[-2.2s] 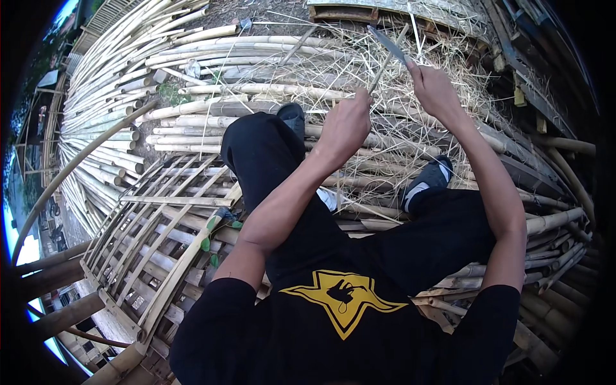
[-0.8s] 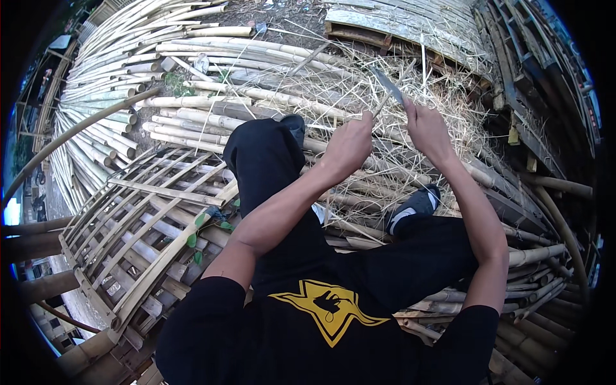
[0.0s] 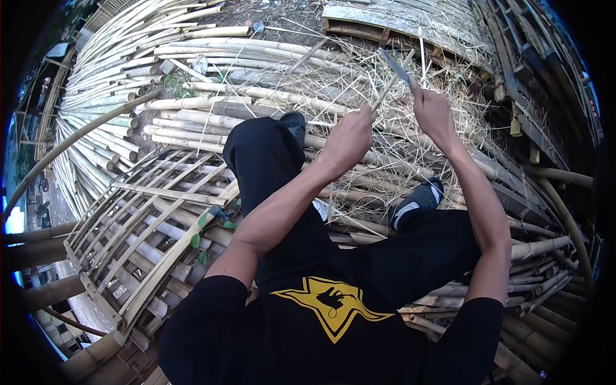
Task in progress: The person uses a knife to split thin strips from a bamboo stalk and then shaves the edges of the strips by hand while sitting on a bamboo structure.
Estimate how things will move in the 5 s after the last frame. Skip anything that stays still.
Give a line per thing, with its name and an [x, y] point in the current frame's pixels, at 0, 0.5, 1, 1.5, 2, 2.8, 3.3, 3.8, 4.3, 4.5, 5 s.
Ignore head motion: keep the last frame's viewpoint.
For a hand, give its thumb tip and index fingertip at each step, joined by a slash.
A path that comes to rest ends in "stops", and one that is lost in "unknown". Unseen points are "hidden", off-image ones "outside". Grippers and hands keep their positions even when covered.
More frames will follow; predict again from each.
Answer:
steel knife with dark handle: [408, 80] [412, 77] [411, 78] [399, 85] [389, 103] [404, 75] [440, 88] [418, 81] [420, 76] [402, 89] [397, 94]
flat pale bamboo strip: [369, 114] [366, 113] [367, 114] [367, 112] [366, 116] [347, 143] [346, 147] [354, 145] [355, 146] [351, 145] [347, 146]
left hand: [365, 124]/[363, 122] [365, 121]/[360, 120] [361, 124]/[361, 119] [363, 122]/[362, 118] [374, 122]/[364, 123] [367, 106]/[380, 114] [371, 110]/[386, 115] [380, 118]/[385, 134] [381, 121]/[381, 134] [378, 118]/[378, 130] [373, 117]/[373, 131]
right hand: [414, 84]/[421, 112] [414, 78]/[420, 108] [415, 78]/[421, 110] [404, 83]/[413, 112] [379, 102]/[399, 116] [404, 81]/[417, 112] [437, 93]/[442, 84] [424, 81]/[429, 94] [424, 79]/[426, 91] [409, 88]/[414, 99] [402, 95]/[410, 108]

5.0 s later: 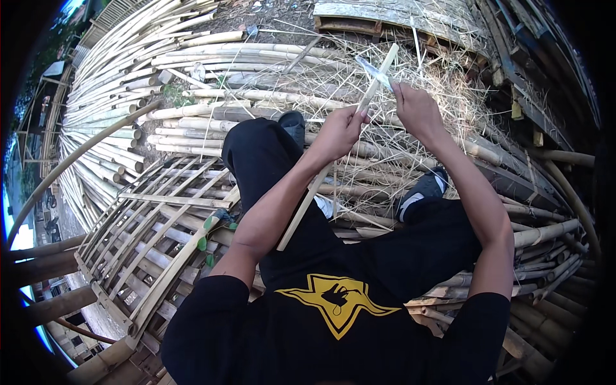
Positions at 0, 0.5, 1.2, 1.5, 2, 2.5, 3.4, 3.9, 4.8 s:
steel knife with dark handle: [390, 85] [389, 87] [407, 67] [391, 84] [399, 71] [403, 67] [379, 92] [374, 97] [383, 82]
right hand: [395, 85]/[404, 97] [394, 86]/[404, 100] [406, 72]/[412, 89] [396, 81]/[402, 98] [405, 68]/[412, 85] [406, 65]/[408, 83] [386, 85]/[392, 101] [380, 95]/[387, 110] [384, 73]/[397, 103]

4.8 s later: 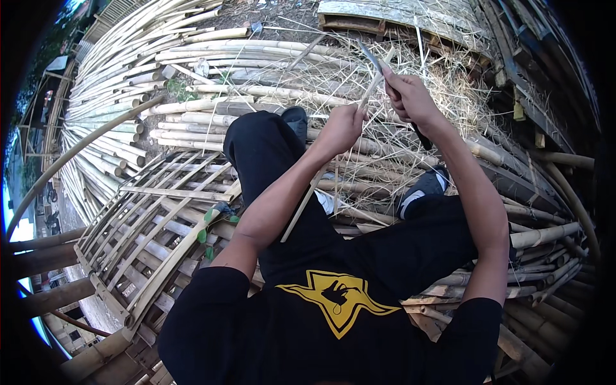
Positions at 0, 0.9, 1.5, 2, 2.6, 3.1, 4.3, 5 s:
steel knife with dark handle: [385, 77] [410, 71] [416, 64] [420, 57] [392, 81] [413, 72] [411, 65] [384, 87]
flat pale bamboo strip: [344, 138] [354, 131] [351, 136] [352, 135] [341, 138] [343, 142] hidden [342, 140]
left hand: [364, 109]/[364, 118] [374, 104]/[379, 115] [369, 107]/[371, 123] [372, 103]/[372, 118] [364, 101]/[365, 114] [366, 110]/[364, 123] unknown
right hand: [386, 68]/[399, 98] [416, 73]/[415, 78] [419, 65]/[424, 79] [422, 58]/[427, 76] [396, 82]/[403, 96] [415, 75]/[421, 92] [410, 68]/[416, 86] [390, 82]/[398, 99]

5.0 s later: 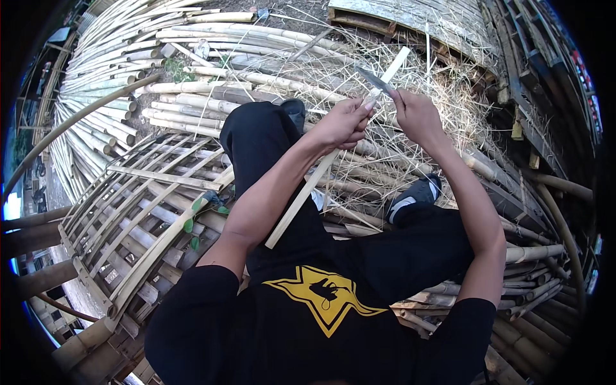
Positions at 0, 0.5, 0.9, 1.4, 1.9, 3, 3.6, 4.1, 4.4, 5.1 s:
steel knife with dark handle: [390, 91] [383, 91] [393, 89] [396, 77] [461, 85] [423, 83] [425, 72] [416, 71] [416, 76] [412, 78]
right hand: [397, 88]/[403, 105] [389, 94]/[394, 110] [385, 86]/[406, 114] [395, 84]/[412, 117] [449, 85]/[458, 93] [423, 90]/[420, 95] [428, 70]/[437, 86] [423, 71]/[430, 88] [419, 77]/[423, 88] [417, 77]/[421, 94]

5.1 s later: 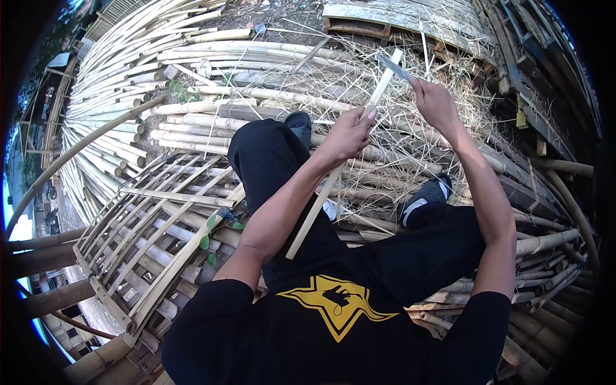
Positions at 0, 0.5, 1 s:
steel knife with dark handle: [409, 79] [396, 90] [409, 79]
right hand: [414, 77]/[420, 94] [404, 87]/[411, 101] [408, 83]/[414, 98]

